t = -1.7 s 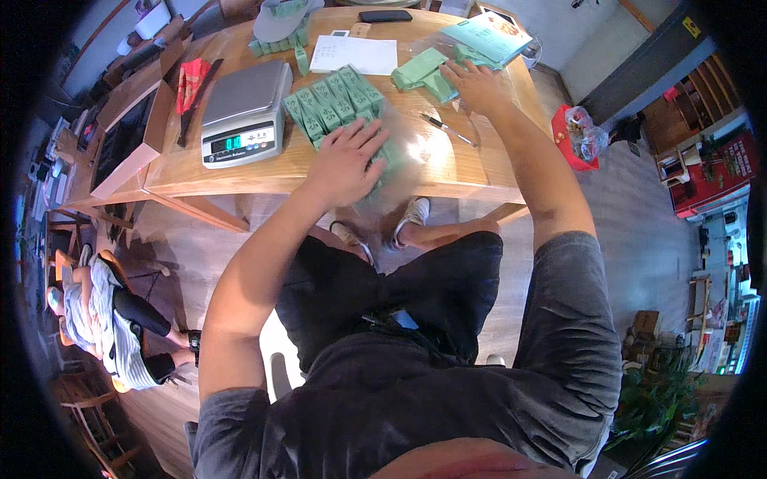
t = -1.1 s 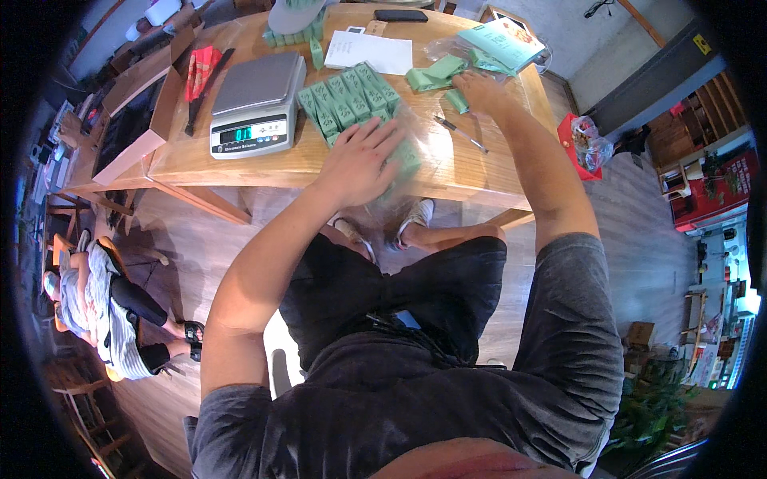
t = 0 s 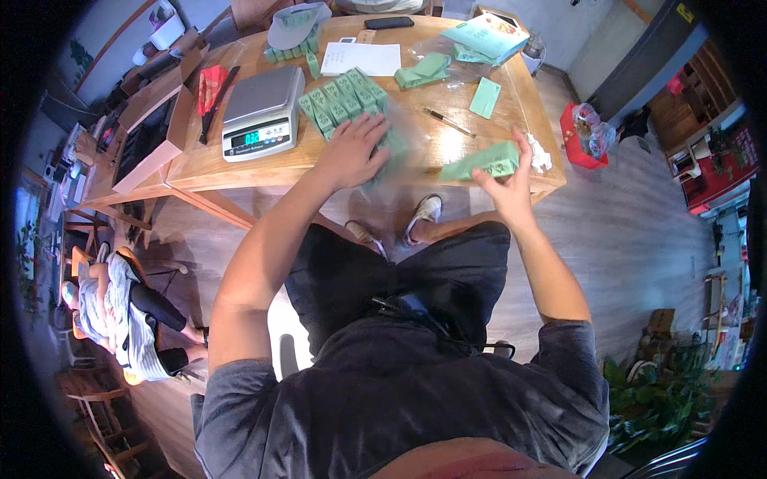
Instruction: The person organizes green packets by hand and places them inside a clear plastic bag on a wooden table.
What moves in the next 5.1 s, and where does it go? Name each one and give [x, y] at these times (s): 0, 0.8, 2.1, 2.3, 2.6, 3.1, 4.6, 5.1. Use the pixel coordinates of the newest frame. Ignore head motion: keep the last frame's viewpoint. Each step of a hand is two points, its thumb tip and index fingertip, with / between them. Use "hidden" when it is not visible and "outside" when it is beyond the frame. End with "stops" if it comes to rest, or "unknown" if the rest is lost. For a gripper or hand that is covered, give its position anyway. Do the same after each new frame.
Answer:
green packet: [482, 163] [447, 191] [425, 153] [427, 156] [419, 151] [415, 147] [406, 131] [398, 126]
left hand: [390, 154]/[387, 122] [401, 162]/[400, 154] [405, 166]/[402, 152] [404, 167]/[401, 152] [406, 172]/[404, 154] [407, 174]/[403, 155] [378, 184]/[360, 147] [395, 171]/[367, 132]
right hand: [475, 168]/[505, 138] [450, 199]/[453, 188] [417, 164]/[419, 155] [418, 169]/[424, 154] [419, 171]/[430, 153] [415, 166]/[425, 145] [427, 145]/[430, 137] [417, 158]/[418, 134]

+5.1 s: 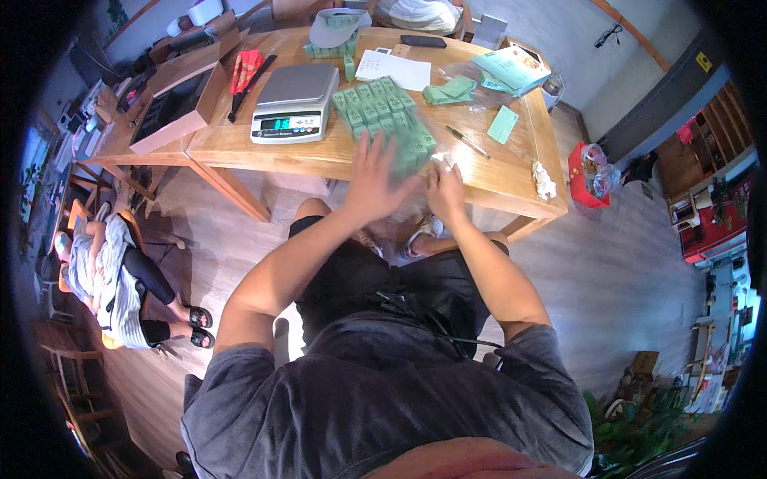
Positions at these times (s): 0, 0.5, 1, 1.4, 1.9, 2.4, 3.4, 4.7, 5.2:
green packet: [422, 137] [417, 144] [418, 152] [426, 173] [469, 228] [430, 181] [424, 153] [411, 134] hidden
left hand: [413, 178]/[393, 138] [394, 138]/[408, 115] [375, 136]/[372, 104] [376, 135]/[381, 112] [413, 184]/[419, 150] [410, 167]/[407, 163] [416, 172]/[414, 159] [402, 141]/[404, 118] [402, 140]/[407, 120]
right hand: [432, 171]/[437, 148] [403, 180]/[433, 145] [406, 173]/[428, 148] [430, 190]/[442, 176] [476, 220]/[476, 208] [436, 203]/[446, 180] [424, 176]/[430, 157] [412, 162]/[419, 131] [413, 155]/[418, 123]

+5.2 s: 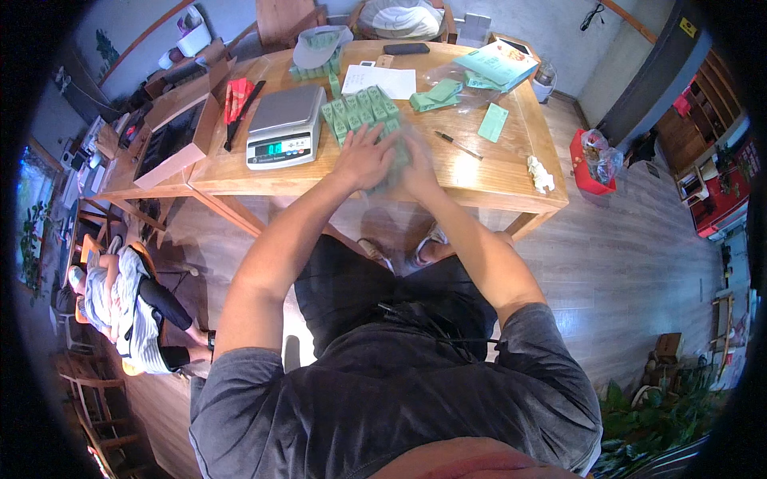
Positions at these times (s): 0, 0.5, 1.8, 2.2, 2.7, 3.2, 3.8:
green packet: [493, 122] [493, 122] [442, 211] [428, 184] [420, 177] [416, 157] [416, 149]
left hand: [392, 152]/[395, 131] [395, 155]/[400, 135] [409, 174]/[407, 159] [407, 173]/[406, 157] [408, 177]/[406, 155] [405, 179]/[404, 153] [401, 180]/[401, 152]
right hand: [405, 165]/[407, 133] [464, 160]/[459, 157] [463, 208]/[464, 217] [439, 189]/[439, 190] [411, 197]/[426, 175] [421, 180]/[426, 166] [405, 184]/[429, 155]

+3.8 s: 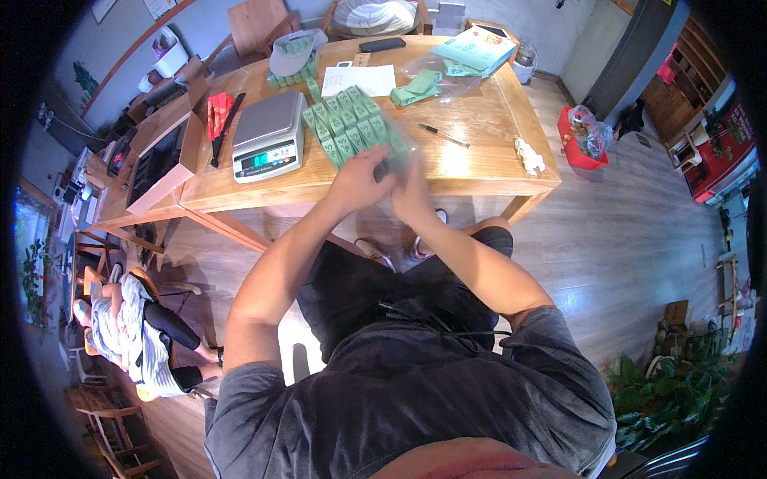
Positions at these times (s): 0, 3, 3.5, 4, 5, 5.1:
right hand: [394, 180]/[414, 149] [537, 329]/[531, 309] [361, 417]/[336, 414] [437, 415]/[432, 419] [415, 209]/[409, 197] [411, 208]/[404, 193]

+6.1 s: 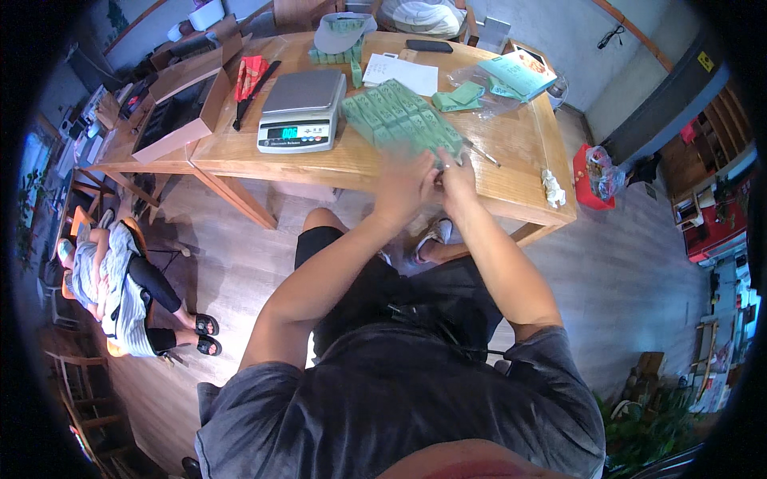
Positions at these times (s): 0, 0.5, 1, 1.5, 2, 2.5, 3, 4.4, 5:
clear plastic bag of green packets: [401, 122] [410, 134] [414, 141] stops
small bunch of green packets: hidden hidden [435, 113] [446, 121] [500, 149] [508, 136] [490, 122] stops
left hand: [432, 173]/[430, 155] [396, 113]/[390, 98] stops
right hand: [440, 149]/[451, 144] [463, 139]/[462, 143] [456, 132]/[463, 135] [450, 150]/[463, 138] [523, 168]/[530, 159] [526, 152]/[539, 148] [462, 178]/[488, 159] [442, 179]/[464, 138] [450, 186]/[486, 149]

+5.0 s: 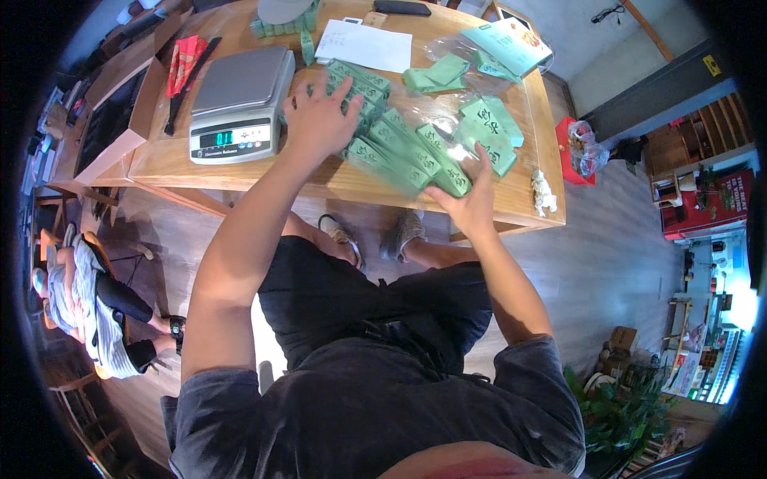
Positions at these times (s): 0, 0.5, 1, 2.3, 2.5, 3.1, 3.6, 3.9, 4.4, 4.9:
clear plastic bag of green packets: [379, 134] [377, 133] [378, 132] [366, 122] [368, 121] [353, 116] [352, 112] [348, 114] [344, 118] [351, 114]
green packet: [445, 160] [443, 160] [428, 138] hidden hidden hidden hidden hidden hidden hidden
large bunch of green packets: [393, 153] [393, 153] [400, 152] [491, 199] [540, 188] [513, 118] stops
green packet: hidden hidden hidden hidden hidden hidden [539, 111] [550, 121] [522, 142] hidden
left hand: [358, 99]/[347, 78] [363, 102]/[350, 81] [359, 100]/[345, 79] [360, 101]/[345, 80] [360, 100]/[345, 80] [318, 74]/[328, 81] [298, 65]/[316, 68] [260, 100]/[286, 93] [295, 147]/[288, 140] [310, 127]/[303, 114]
right hand: [424, 192]/[470, 144] [439, 196]/[473, 167] [419, 196]/[455, 136] [499, 229]/[516, 197] [541, 224]/[565, 195] [538, 116]/[537, 121] [537, 124]/[538, 120] [552, 127]/[552, 121] [529, 165]/[534, 142] [492, 185]/[490, 156]

